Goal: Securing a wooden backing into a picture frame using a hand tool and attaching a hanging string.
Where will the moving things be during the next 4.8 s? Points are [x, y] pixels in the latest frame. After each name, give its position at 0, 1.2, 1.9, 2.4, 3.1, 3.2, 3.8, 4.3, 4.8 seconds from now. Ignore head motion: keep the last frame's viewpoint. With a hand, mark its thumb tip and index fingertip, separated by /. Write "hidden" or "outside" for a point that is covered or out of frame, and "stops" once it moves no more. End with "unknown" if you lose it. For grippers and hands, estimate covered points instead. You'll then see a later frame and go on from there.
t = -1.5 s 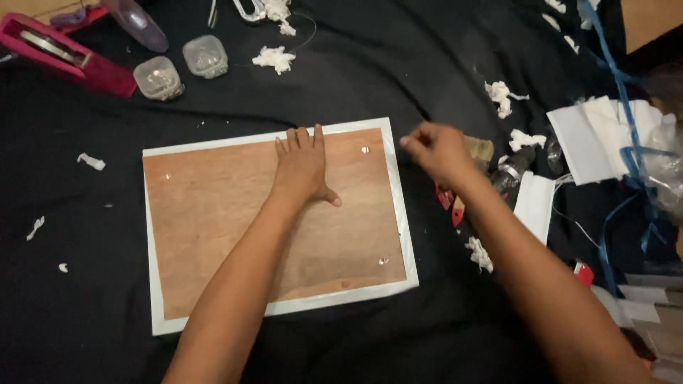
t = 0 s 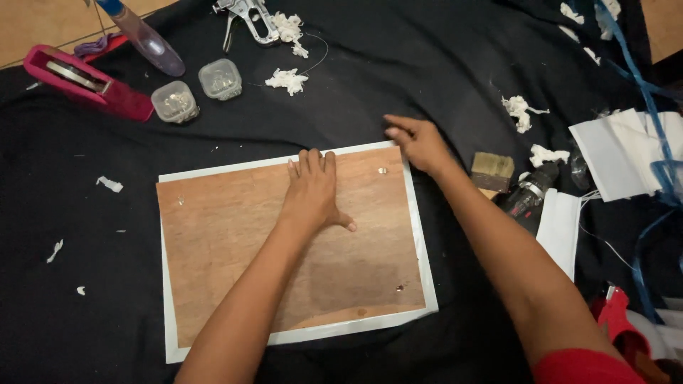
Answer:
red utility knife: [435, 188] [435, 188] [435, 188] [435, 188] [435, 188] [435, 188] [435, 188] [464, 177] [463, 177]
left hand: [349, 231]/[327, 157] [293, 218]/[254, 161] [290, 219]/[254, 164] [289, 218]/[255, 165] [252, 232]/[213, 206] [241, 252]/[201, 224] [260, 271]/[222, 236] [369, 297]/[362, 247] [370, 327]/[383, 251]
right hand: [387, 135]/[383, 121] [331, 140]/[335, 135] [295, 161]/[301, 155] [294, 133]/[300, 127] [366, 226]/[370, 194] [369, 229]/[375, 194] [436, 211]/[429, 190] [458, 195]/[472, 180] [465, 193]/[478, 178]

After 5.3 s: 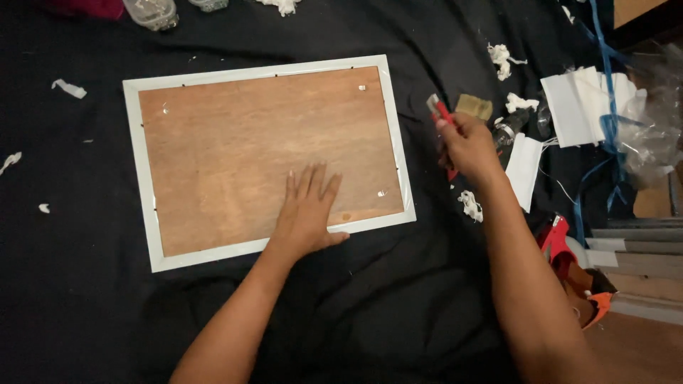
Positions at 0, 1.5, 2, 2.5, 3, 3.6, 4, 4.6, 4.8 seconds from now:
red utility knife: [445, 123] [392, 220] [389, 217] [337, 222] [296, 228] [289, 227] [281, 232] [202, 248] [206, 248]
left hand: [342, 238]/[337, 175] [343, 212]/[324, 171] [340, 214]/[324, 172] [279, 206]/[235, 142] [281, 213]/[236, 148] [279, 211]/[234, 147] [278, 207]/[237, 147] [177, 217]/[138, 209] [178, 232]/[144, 213]
right hand: [439, 126]/[436, 128] [392, 217]/[400, 212] [391, 217]/[401, 220] [347, 221]/[356, 221] [301, 236]/[310, 226] [295, 233]/[306, 222] [295, 228]/[309, 225] [217, 248]/[232, 237] [220, 247]/[235, 236]

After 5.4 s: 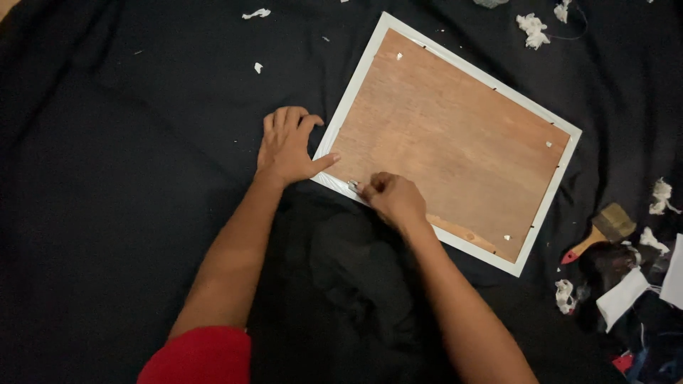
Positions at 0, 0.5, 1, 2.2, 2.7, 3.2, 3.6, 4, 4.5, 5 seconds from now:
red utility knife: [360, 188] [351, 135] [355, 132] [415, 99] [390, 55] [375, 52] [375, 59] [422, 46] [438, 42] [421, 51]
left hand: [337, 158]/[318, 126] [340, 157]/[316, 124] [337, 156]/[314, 125] [373, 116]/[350, 88] [427, 132]/[389, 82] [414, 139]/[390, 88] [414, 132]/[392, 82] [423, 127]/[396, 76] [430, 133]/[413, 80] [432, 134]/[412, 80]
right hand: [365, 192]/[371, 195] [360, 136]/[370, 138] [360, 133]/[371, 135] [418, 109]/[420, 110] [397, 69]/[389, 50] [384, 62]/[376, 53] [384, 69]/[383, 63] [419, 57]/[418, 43] [443, 50]/[436, 42] [423, 76]/[421, 58]

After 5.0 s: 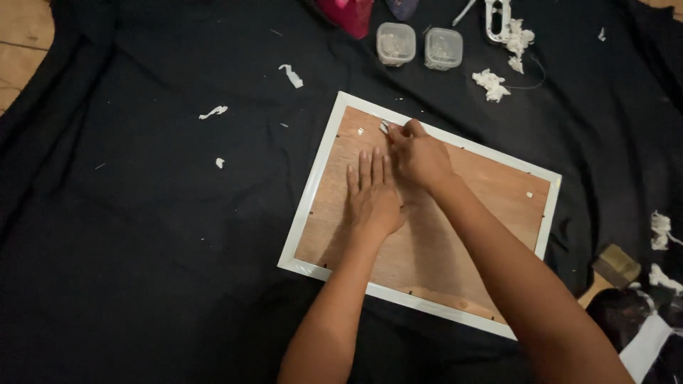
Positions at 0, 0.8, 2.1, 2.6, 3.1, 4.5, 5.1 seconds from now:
red utility knife: [387, 130] [485, 156] [546, 175] [538, 176] [525, 180] [525, 217] [519, 310]
left hand: [411, 207]/[384, 158] [457, 247]/[455, 206] [472, 263]/[469, 219] [472, 262]/[466, 223] [470, 261]/[467, 223] [466, 260]/[466, 223] [481, 293]/[490, 250]
right hand: [393, 152]/[389, 135] [495, 164]/[486, 153] [557, 183]/[552, 169] [555, 183]/[543, 171] [531, 198]/[528, 185] [523, 229]/[529, 221] [537, 305]/[534, 293]

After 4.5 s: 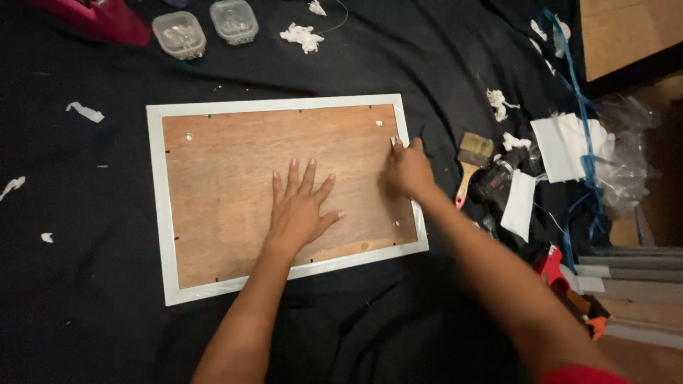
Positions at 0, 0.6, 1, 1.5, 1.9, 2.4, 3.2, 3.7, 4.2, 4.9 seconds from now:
red utility knife: [396, 145] [424, 227] [422, 224] [407, 203] [423, 191] [444, 175] [436, 203] stops
left hand: [342, 212]/[332, 178] [367, 235]/[362, 192] [363, 237]/[357, 195] [364, 235]/[357, 194] [352, 226]/[348, 189] [283, 181]/[240, 133] [305, 197]/[259, 160] [304, 197]/[259, 165] [302, 198]/[257, 166] [293, 206]/[245, 165]
right hand: [393, 158]/[397, 148] [429, 218]/[426, 208] [424, 215]/[422, 205] [408, 224]/[413, 205] [422, 210]/[422, 197] [408, 203]/[431, 169] [385, 213]/[414, 171] [387, 213]/[415, 171] [387, 213]/[415, 172] [427, 183]/[441, 158]

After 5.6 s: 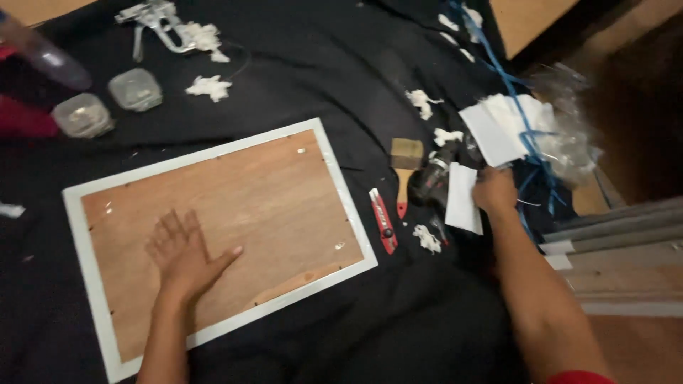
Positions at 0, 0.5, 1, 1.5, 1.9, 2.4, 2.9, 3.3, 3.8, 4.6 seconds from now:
white hanging string: [502, 167] [445, 151] [295, 270] [283, 258] [279, 270] [279, 267] [285, 268] [276, 260] [279, 256] [274, 218]
left hand: [240, 249]/[190, 211] [242, 238]/[208, 207] [287, 256]/[286, 248] [281, 254]/[286, 259] [277, 252]/[281, 256] [281, 256]/[282, 258] [276, 256]/[280, 260] [278, 256]/[280, 261] [288, 256]/[285, 262] [199, 240]/[205, 241]
right hand: [480, 182]/[483, 172] [440, 165]/[435, 162] [293, 256]/[293, 259] [288, 261]/[293, 257] [289, 257]/[285, 254] [290, 258]/[290, 256] [288, 262]/[287, 257] [284, 264]/[285, 257] [291, 260]/[294, 257] [348, 201]/[349, 203]

